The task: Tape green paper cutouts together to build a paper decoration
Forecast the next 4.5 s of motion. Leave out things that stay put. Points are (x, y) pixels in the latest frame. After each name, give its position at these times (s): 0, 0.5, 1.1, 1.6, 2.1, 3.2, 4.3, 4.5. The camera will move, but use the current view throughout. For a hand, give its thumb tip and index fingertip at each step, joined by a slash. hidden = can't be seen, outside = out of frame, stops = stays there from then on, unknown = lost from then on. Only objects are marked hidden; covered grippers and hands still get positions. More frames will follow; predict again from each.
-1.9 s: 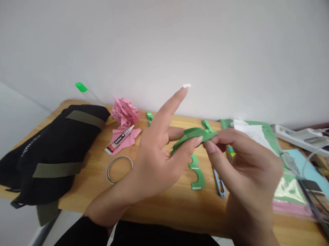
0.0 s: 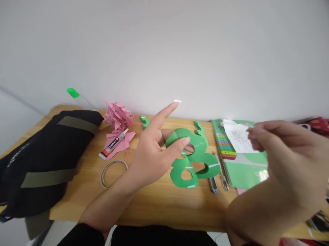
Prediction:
green scalloped paper cutout: (193, 157) (197, 155) (194, 155) (194, 154) (197, 150) (192, 151) (183, 139) (184, 147)
small white piece of tape: (178, 101) (178, 101) (177, 101) (176, 101) (171, 97) (169, 100) (166, 98) (165, 95)
left hand: (190, 138)/(176, 104) (194, 136)/(174, 103) (193, 136)/(174, 104) (189, 134)/(170, 102) (189, 135)/(169, 101) (187, 134)/(170, 102) (183, 133)/(170, 97) (181, 130)/(165, 97)
right hand: (253, 130)/(252, 132) (252, 136)/(251, 137) (257, 133)/(249, 131) (251, 126)/(244, 126) (209, 148)/(211, 131) (204, 152)/(207, 132) (198, 144)/(189, 125) (200, 143)/(190, 128)

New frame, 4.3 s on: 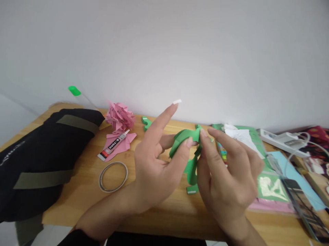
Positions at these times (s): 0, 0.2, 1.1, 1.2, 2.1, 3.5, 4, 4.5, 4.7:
green scalloped paper cutout: (191, 145) (192, 153) (187, 143) (186, 142) (189, 172) (191, 176) stops
small white piece of tape: (177, 102) (175, 98) (158, 93) (156, 93) (188, 112) (187, 110) (189, 113) (192, 117) (192, 117)
left hand: (192, 138)/(180, 101) (190, 135)/(175, 100) (177, 119)/(157, 95) (175, 122)/(155, 94) (193, 151)/(189, 114) (194, 154)/(187, 111) (194, 156)/(188, 115) (196, 156)/(190, 118) (196, 156)/(190, 117)
right hand: (205, 150)/(198, 131) (207, 149)/(198, 133) (223, 149)/(225, 129) (226, 148)/(229, 129) (204, 150)/(200, 147) (206, 155)/(198, 156) (237, 138)/(234, 141) (253, 142)/(250, 141) (255, 142)/(251, 138)

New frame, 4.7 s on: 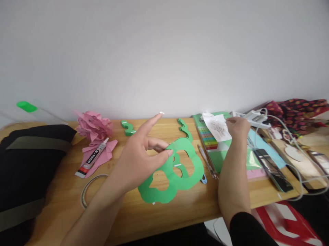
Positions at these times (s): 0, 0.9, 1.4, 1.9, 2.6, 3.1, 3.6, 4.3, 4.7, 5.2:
green scalloped paper cutout: (171, 170) (170, 172) (163, 182) (163, 189) (162, 183) (162, 186) (158, 137) (153, 122) (155, 125) (160, 127)
small white piece of tape: (162, 113) (161, 112) (161, 114) (163, 116) (152, 111) (156, 108) (125, 98) hidden hidden (127, 98)
left hand: (171, 150)/(161, 113) (172, 148)/(161, 113) (172, 154)/(162, 115) (172, 156)/(164, 116) (165, 144)/(156, 112) (168, 152)/(157, 107) (123, 109)/(127, 99) (142, 119)/(120, 95) (144, 117)/(117, 95) (152, 121)/(128, 99)

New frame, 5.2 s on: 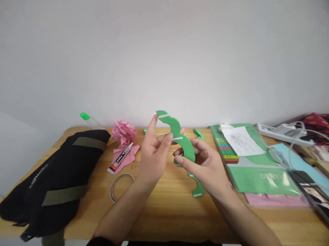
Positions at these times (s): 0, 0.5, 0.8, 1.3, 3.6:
green scalloped paper cutout: (180, 137) (178, 139) (174, 145) (168, 145) (176, 182)
small white piece of tape: (155, 113) (152, 112) (151, 111) (144, 111) hidden
left hand: (174, 132)/(154, 113) (176, 133)/(159, 115) (174, 132)/(151, 112) (168, 130)/(145, 112) unknown
right hand: (174, 159)/(181, 146) (184, 148)/(180, 154) (179, 155)/(175, 163) (177, 154)/(171, 161) (193, 156)/(188, 153)

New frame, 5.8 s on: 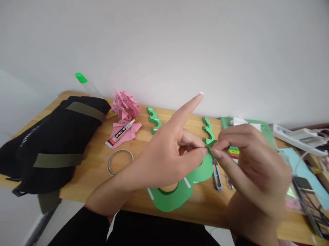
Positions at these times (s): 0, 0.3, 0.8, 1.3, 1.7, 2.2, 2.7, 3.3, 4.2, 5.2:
green scalloped paper cutout: (188, 178) (189, 177) (190, 175) (188, 175) (190, 179) (188, 176) (188, 177) (191, 162) (188, 176) (201, 176)
small white piece of tape: (202, 93) (201, 94) (199, 94) (200, 96) (207, 99) (200, 97) (202, 95) (194, 98) (204, 102) (210, 100)
left hand: (208, 151)/(202, 94) (208, 150)/(200, 95) (206, 149)/(198, 95) (204, 148)/(199, 97) (206, 155)/(207, 102) (206, 148)/(200, 98) (206, 149)/(200, 97) (203, 139)/(190, 100) (212, 150)/(199, 103) (210, 158)/(209, 102)
right hand: (213, 147)/(215, 153) (216, 148)/(218, 153) (216, 149)/(216, 145) (218, 151)/(214, 150) (216, 154)/(218, 156) (234, 157)/(241, 166) (246, 136)/(250, 134) (265, 138)/(260, 134) (229, 161)/(224, 165) (225, 164)/(220, 166)

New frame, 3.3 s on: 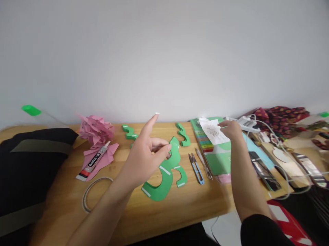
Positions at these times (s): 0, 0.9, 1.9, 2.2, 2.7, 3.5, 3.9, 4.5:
green scalloped paper cutout: (166, 169) (162, 182) (172, 179) (179, 164) (173, 173) (177, 161) (182, 156) (177, 158)
small white piece of tape: (157, 113) (163, 117) (164, 117) (167, 117) (164, 115) (155, 113) (159, 116) (158, 117)
left hand: (171, 146)/(155, 115) (175, 154)/(162, 117) (175, 161)/(165, 117) (178, 161)/(173, 120) (177, 152)/(166, 115) (175, 142)/(153, 113) (175, 148)/(159, 117) (173, 151)/(158, 117)
right hand: (221, 129)/(217, 128) (187, 159)/(182, 164) (187, 162)/(182, 165) (188, 159)/(194, 162) (181, 153)/(172, 123) (184, 153)/(188, 165) (190, 152)/(190, 149) (182, 161)/(179, 167)

